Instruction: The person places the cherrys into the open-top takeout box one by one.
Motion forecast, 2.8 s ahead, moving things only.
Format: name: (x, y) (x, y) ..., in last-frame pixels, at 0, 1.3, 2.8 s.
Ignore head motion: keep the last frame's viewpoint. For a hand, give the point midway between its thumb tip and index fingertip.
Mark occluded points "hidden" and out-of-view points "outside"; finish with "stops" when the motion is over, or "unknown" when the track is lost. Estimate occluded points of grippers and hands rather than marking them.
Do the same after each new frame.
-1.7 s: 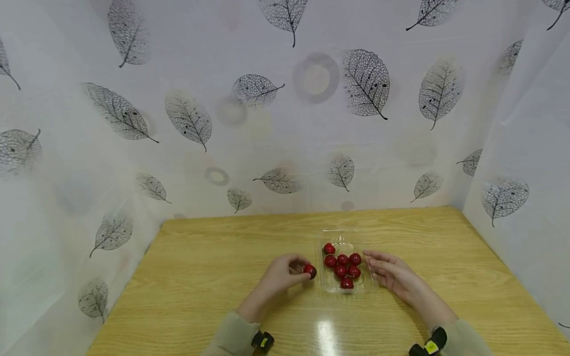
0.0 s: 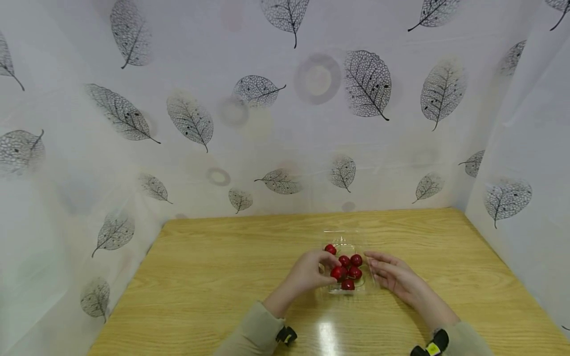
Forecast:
left hand: (338, 276) (330, 271) (259, 243)
right hand: (369, 258) (371, 258) (402, 233)

